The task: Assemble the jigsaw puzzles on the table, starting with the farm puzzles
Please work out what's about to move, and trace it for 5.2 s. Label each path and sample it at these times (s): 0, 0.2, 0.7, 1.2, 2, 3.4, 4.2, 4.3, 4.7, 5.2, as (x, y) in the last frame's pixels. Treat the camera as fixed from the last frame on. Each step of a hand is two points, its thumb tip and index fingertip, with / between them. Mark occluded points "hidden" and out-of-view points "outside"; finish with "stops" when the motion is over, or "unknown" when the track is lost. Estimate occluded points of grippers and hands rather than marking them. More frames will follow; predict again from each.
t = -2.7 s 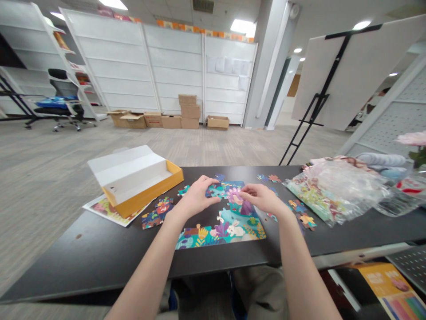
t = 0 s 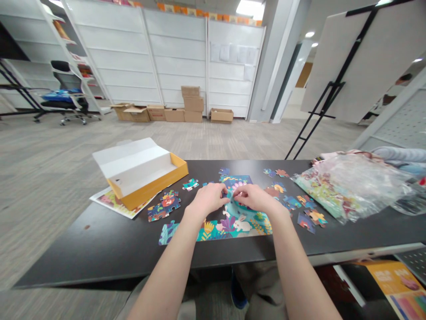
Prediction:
teal puzzle piece with white rabbit: (191, 185) (191, 185) (194, 185) (203, 196) (220, 210) stops
left hand: (228, 200)/(227, 196) (221, 193)/(220, 192) (192, 190)/(193, 181) (203, 192)/(204, 188) (221, 210)/(223, 206) (225, 218)/(221, 207) (206, 189)/(207, 180) (207, 190)/(208, 182) (206, 196)/(209, 183) (211, 193)/(211, 189)

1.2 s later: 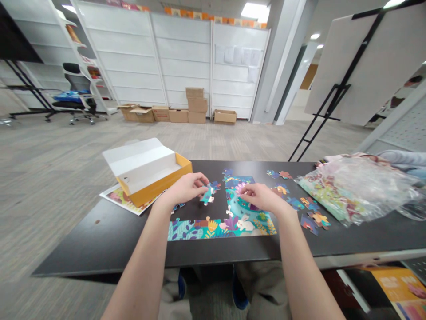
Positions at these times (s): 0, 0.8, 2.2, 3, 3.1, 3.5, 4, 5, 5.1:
teal puzzle piece with white rabbit: (208, 195) (223, 210) stops
dark blue puzzle piece: (216, 186) (216, 186) (216, 186) (215, 186) (215, 186) (210, 189) (216, 193) (221, 198) (221, 198)
left hand: (208, 191)/(208, 187) (224, 209)/(227, 206) (228, 218)/(225, 207) (210, 188)/(211, 180) (210, 189)/(212, 182) (210, 195)/(213, 183) (215, 193)/(215, 188) (219, 197)/(218, 195) (219, 197)/(218, 195)

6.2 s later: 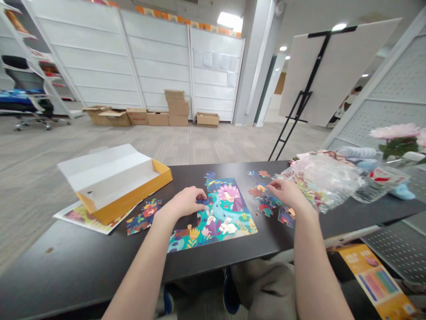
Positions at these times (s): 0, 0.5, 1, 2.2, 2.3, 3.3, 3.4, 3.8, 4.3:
blue puzzle piece with red animal face: (150, 210) (150, 210) hidden (148, 211) (150, 210) (179, 209) stops
navy puzzle piece with colorful pattern: hidden hidden hidden hidden hidden (142, 219) (140, 218) (164, 196) (179, 190)
left hand: (205, 208)/(205, 201) (200, 205)/(203, 202) (192, 199)/(194, 198) (152, 209)/(152, 201) (153, 213)/(154, 203) (143, 228)/(144, 214) (142, 224)/(142, 213) (158, 194)/(160, 191) (173, 189)/(175, 184)
right hand: (266, 186)/(267, 189) (257, 186)/(259, 182) (252, 196)/(253, 189) (252, 197)/(252, 194) (251, 197)/(250, 195) (250, 198)/(249, 195) (249, 198)/(249, 196) (249, 197)/(249, 195) (283, 180)/(280, 181)

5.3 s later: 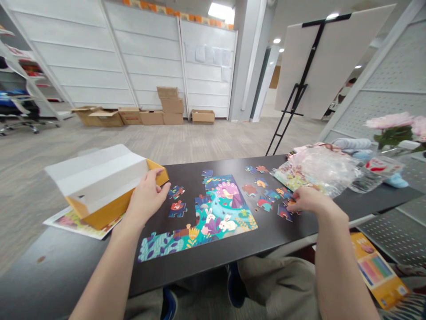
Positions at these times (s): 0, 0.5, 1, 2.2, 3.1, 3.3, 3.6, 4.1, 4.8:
orange and teal puzzle piece: (291, 203) (291, 202) (223, 191) (191, 221) (192, 220) (191, 220) stops
left hand: (167, 184)/(163, 173) (178, 198)/(176, 183) (178, 214)/(178, 204) (188, 222)/(187, 221) (192, 221)/(186, 220) (193, 218)/(186, 218) (183, 200)/(180, 203) (175, 202)/(173, 205) (168, 206)/(166, 206)

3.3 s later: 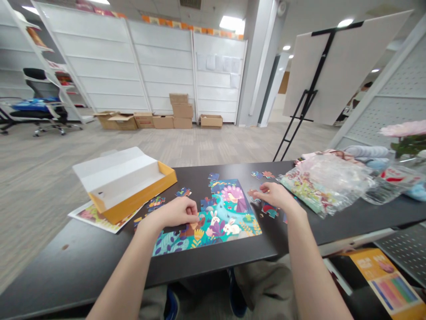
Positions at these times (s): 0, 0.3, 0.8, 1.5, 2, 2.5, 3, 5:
left hand: (199, 219)/(193, 219) (191, 201)/(188, 204) (184, 203)/(181, 205) (176, 206)/(175, 206) (176, 205)/(173, 205) (153, 200)/(157, 201) (141, 229)/(146, 217) (190, 187)/(188, 184)
right hand: (256, 194)/(261, 193) (253, 198)/(258, 198) (260, 188)/(259, 184) (290, 185)/(288, 184) (265, 188)/(270, 187) (266, 190)/(270, 186) (266, 191)/(269, 188) unknown

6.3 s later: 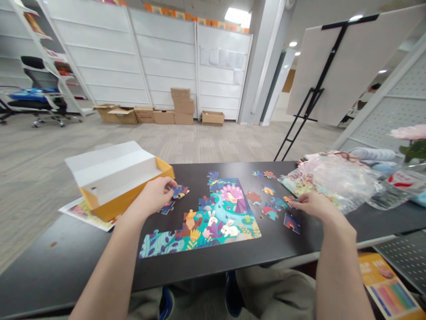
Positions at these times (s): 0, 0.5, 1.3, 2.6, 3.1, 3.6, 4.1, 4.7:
blue puzzle piece with orange patch: (291, 202) (289, 201) (203, 194) (199, 205) (201, 205) (207, 205) (203, 203) (203, 203)
left hand: (174, 193)/(177, 189) (150, 205)/(152, 201) (195, 200)/(198, 192) (192, 209)/(194, 204) (194, 232)/(197, 211) (202, 231)/(204, 212) (205, 232)/(204, 213) (178, 197)/(182, 191)
right hand: (288, 202)/(298, 208) (291, 199)/(298, 198) (207, 193)/(209, 192) (216, 197)/(215, 199) (212, 217)/(208, 201) (219, 217)/(215, 202) (265, 185)/(269, 186) (266, 183)/(269, 180)

